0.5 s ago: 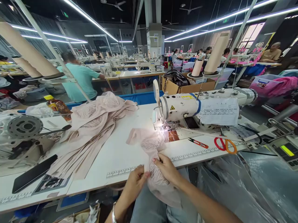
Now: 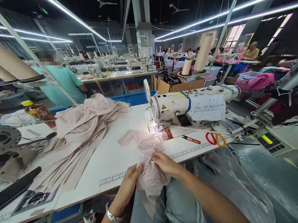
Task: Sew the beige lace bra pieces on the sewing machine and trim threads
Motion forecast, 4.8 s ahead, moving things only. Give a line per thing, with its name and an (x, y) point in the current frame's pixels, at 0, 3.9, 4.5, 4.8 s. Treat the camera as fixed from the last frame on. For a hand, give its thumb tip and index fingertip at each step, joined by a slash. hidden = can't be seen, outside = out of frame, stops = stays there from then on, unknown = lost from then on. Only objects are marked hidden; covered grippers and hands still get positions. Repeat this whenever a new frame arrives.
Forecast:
beige lace bra piece: (150, 162) (146, 145) (165, 149) (164, 148)
left hand: (143, 162)/(148, 167) (128, 133)/(128, 133) (163, 150)/(165, 142) (160, 142)/(163, 141)
right hand: (150, 155)/(155, 163) (148, 158)/(156, 164) (165, 144)/(172, 145) (162, 133)/(161, 134)

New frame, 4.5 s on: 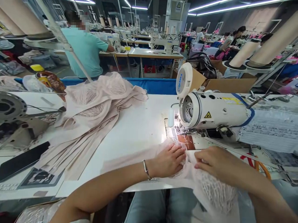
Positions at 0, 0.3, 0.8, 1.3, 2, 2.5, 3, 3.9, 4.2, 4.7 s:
beige lace bra piece: (189, 168) (185, 163) (186, 162) (185, 162) (183, 163) (184, 164) (185, 164) (179, 156) (180, 157) (181, 153)
left hand: (184, 166)/(187, 156) (182, 155)/(186, 153) (179, 145)/(181, 148) (181, 150)/(179, 139) (180, 151)/(181, 140) (180, 151)/(179, 137) (179, 153)/(181, 144) (177, 147)/(175, 147) (178, 150)/(175, 148) (181, 151)/(175, 148)
right hand: (192, 163)/(202, 169) (184, 141)/(183, 142) (183, 141)/(184, 141) (184, 138)/(185, 142) (183, 143)/(179, 136) (184, 142)/(179, 135) (184, 141)/(182, 140) (184, 143)/(183, 143) (185, 149)/(187, 156) (185, 143)/(179, 137)

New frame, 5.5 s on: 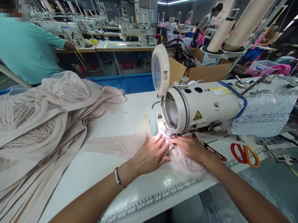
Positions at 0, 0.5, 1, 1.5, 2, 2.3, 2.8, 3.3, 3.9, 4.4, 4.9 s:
beige lace bra piece: (171, 155) (173, 157) (173, 154) (171, 149) (169, 145) (167, 143) (167, 142) (168, 141) (170, 145) (169, 146) (166, 146)
left hand: (171, 158)/(167, 146) (172, 156)/(166, 150) (173, 158)/(167, 148) (171, 153)/(166, 141) (163, 148)/(167, 144) (159, 144)/(165, 142) (153, 140)/(163, 140) (170, 156)/(167, 145) (165, 154)/(169, 141) (162, 149)/(167, 139) (155, 140)/(164, 136)
right hand: (178, 143)/(169, 140) (181, 149)/(182, 146) (186, 145)/(173, 145) (183, 142)/(171, 139) (183, 142)/(169, 138) (184, 142)/(170, 138) (182, 142)/(173, 140) (177, 138)/(179, 140) (176, 138)/(182, 140) (180, 142)/(170, 138) (176, 142)/(169, 139)

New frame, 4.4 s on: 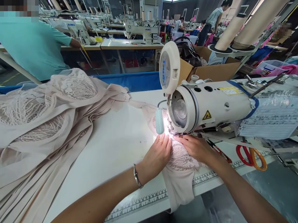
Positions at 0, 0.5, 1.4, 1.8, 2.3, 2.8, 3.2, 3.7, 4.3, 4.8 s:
beige lace bra piece: (173, 146) (170, 145) (165, 147) (165, 146) (165, 146) (159, 140) (153, 133) (151, 132) (149, 130) (145, 124)
left hand: (166, 148)/(171, 138) (160, 139)/(168, 135) (170, 143)/(169, 145) (167, 144)/(169, 147) (167, 143)/(169, 145) (167, 142)/(167, 144) (169, 147)/(169, 140) (168, 148)/(174, 146) (163, 141)/(172, 140) (160, 136)/(168, 136)
right hand: (185, 142)/(174, 137) (180, 141)/(173, 138) (183, 142)/(173, 141) (184, 143)/(174, 145) (182, 143)/(174, 144) (182, 142)/(174, 144) (182, 142)/(173, 141) (181, 142)/(173, 140) stops

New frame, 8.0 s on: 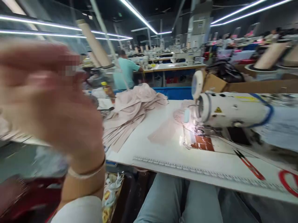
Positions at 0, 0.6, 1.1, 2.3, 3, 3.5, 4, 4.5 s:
beige lace bra piece: (133, 99) (132, 98) (179, 152) (181, 156) (174, 158) (172, 168) (171, 165) (176, 159)

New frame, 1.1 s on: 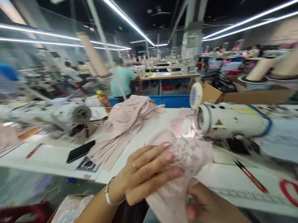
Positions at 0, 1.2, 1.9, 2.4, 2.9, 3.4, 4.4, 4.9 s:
beige lace bra piece: (179, 170) (180, 172) (173, 175) (172, 187) (170, 183) (176, 175) (202, 182) (203, 181)
left hand: (156, 167)/(171, 165) (182, 171)/(177, 185) unknown
right hand: (179, 211)/(185, 214) (190, 162)/(192, 177) (180, 172)/(183, 178) (176, 184)/(185, 194) (177, 180)/(181, 192) (189, 185)/(196, 195) (213, 146)/(211, 149) (207, 148)/(204, 149)

